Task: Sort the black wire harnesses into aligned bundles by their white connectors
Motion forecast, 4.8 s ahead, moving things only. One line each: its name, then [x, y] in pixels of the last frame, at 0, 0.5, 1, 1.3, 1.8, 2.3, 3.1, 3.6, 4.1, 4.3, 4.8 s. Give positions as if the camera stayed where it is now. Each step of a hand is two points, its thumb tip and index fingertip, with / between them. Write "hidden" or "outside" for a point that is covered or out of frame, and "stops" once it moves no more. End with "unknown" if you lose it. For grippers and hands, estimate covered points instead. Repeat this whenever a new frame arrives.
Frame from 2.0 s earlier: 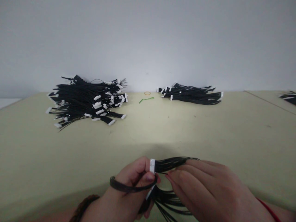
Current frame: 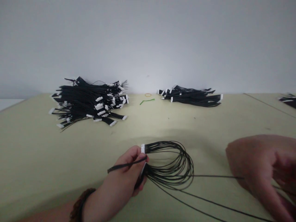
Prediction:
black wire harness with white connectors: [166, 168] [166, 167] [168, 168] [163, 177] [164, 181] [162, 182] [163, 165] [163, 165] [165, 167] [165, 167] [163, 179]
left hand: [151, 157]/[146, 164] [152, 157]/[146, 164] [152, 158]/[146, 167] [156, 166]/[151, 180] [161, 172]/[155, 186] [160, 175]/[155, 194] [149, 156]/[146, 162] [149, 156]/[145, 165] [149, 154]/[146, 165] [150, 156]/[144, 167] [156, 170]/[153, 185]

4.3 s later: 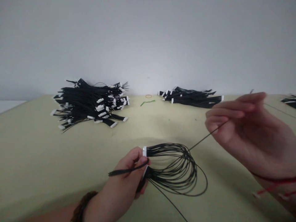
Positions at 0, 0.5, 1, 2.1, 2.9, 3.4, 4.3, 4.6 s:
black wire harness with white connectors: [167, 170] [165, 182] [165, 183] [158, 157] [162, 176] [163, 177] [162, 181] [161, 184]
left hand: [151, 158]/[146, 170] [157, 173]/[155, 188] [157, 177]/[154, 190] [143, 148]/[142, 154] [158, 168]/[153, 185] [157, 169]/[152, 185] [158, 177]/[155, 190] [162, 178]/[157, 192]
right hand: [248, 96]/[232, 108] [182, 192]/[181, 204] [180, 190]/[180, 203] [182, 200]/[176, 202] [177, 179]/[177, 188] [179, 179]/[179, 189] [176, 180]/[174, 193] [169, 183]/[174, 198]

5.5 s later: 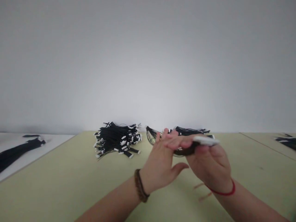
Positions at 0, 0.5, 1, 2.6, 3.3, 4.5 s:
black wire harness with white connectors: [183, 148] [245, 195] [185, 173] [194, 144] stops
black wire harness with white connectors: hidden hidden hidden [119, 146] [171, 146] [140, 131]
left hand: [187, 165]/[181, 139] [202, 176]/[203, 184] [189, 206]/[190, 191] [120, 106]/[123, 106] [176, 122]/[177, 107] [142, 115]/[145, 119]
right hand: [200, 138]/[177, 142] [238, 195]/[231, 199] [170, 174]/[181, 195] [189, 174]/[183, 163] [157, 142]/[155, 146] [182, 149]/[180, 145]

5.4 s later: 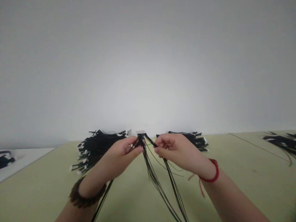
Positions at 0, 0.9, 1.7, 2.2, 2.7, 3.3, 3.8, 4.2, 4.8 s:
black wire harness with white connectors: [148, 157] [146, 157] [149, 159] [148, 155] [147, 161] [154, 162] [153, 162] [154, 160] [150, 163]
left hand: [145, 148]/[144, 150] [147, 169]/[151, 148] [163, 192]/[164, 161] [156, 171]/[154, 154] [147, 147]/[148, 148] [147, 151]/[145, 155] [147, 152]/[148, 152] [143, 149]/[147, 151] [146, 149]/[149, 151]
right hand: [156, 151]/[157, 153] [158, 143]/[156, 146] [155, 142]/[155, 145] [157, 138]/[157, 142] [149, 155]/[154, 154] [146, 148]/[147, 148] [146, 152]/[149, 153] [151, 154]/[150, 154] [141, 159]/[138, 157]

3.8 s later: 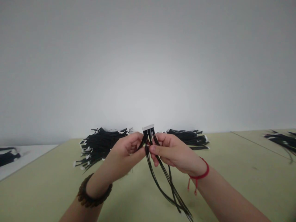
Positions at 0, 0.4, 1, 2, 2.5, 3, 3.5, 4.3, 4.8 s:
black wire harness with white connectors: [155, 157] [156, 155] [152, 158] [123, 144] [129, 144] [143, 157] [145, 164] [123, 134] [136, 146]
left hand: [149, 148]/[150, 148] [145, 145]/[149, 146] [148, 145]/[151, 147] [115, 124]/[112, 126] [116, 123]/[115, 126] [141, 140]/[138, 143] [146, 146]/[145, 143] unknown
right hand: [148, 147]/[151, 149] [153, 149]/[152, 150] [143, 155]/[140, 153] [142, 149]/[143, 151] [130, 168]/[130, 165] [141, 154]/[143, 148] [139, 153]/[142, 155] [160, 154]/[154, 148] [170, 161]/[164, 162]

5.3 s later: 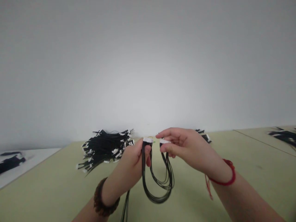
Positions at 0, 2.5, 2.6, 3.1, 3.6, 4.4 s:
black wire harness with white connectors: [156, 185] [185, 221] [171, 214] [169, 220] outside outside
left hand: [150, 146]/[150, 157] outside [155, 198]/[164, 195] [156, 214]/[155, 213] [157, 210]/[160, 214] [156, 212]/[157, 218]
right hand: [159, 148]/[153, 139] [153, 204]/[160, 209] [152, 202]/[159, 206] [155, 210]/[163, 209] [157, 210]/[162, 211] [151, 198]/[154, 202]

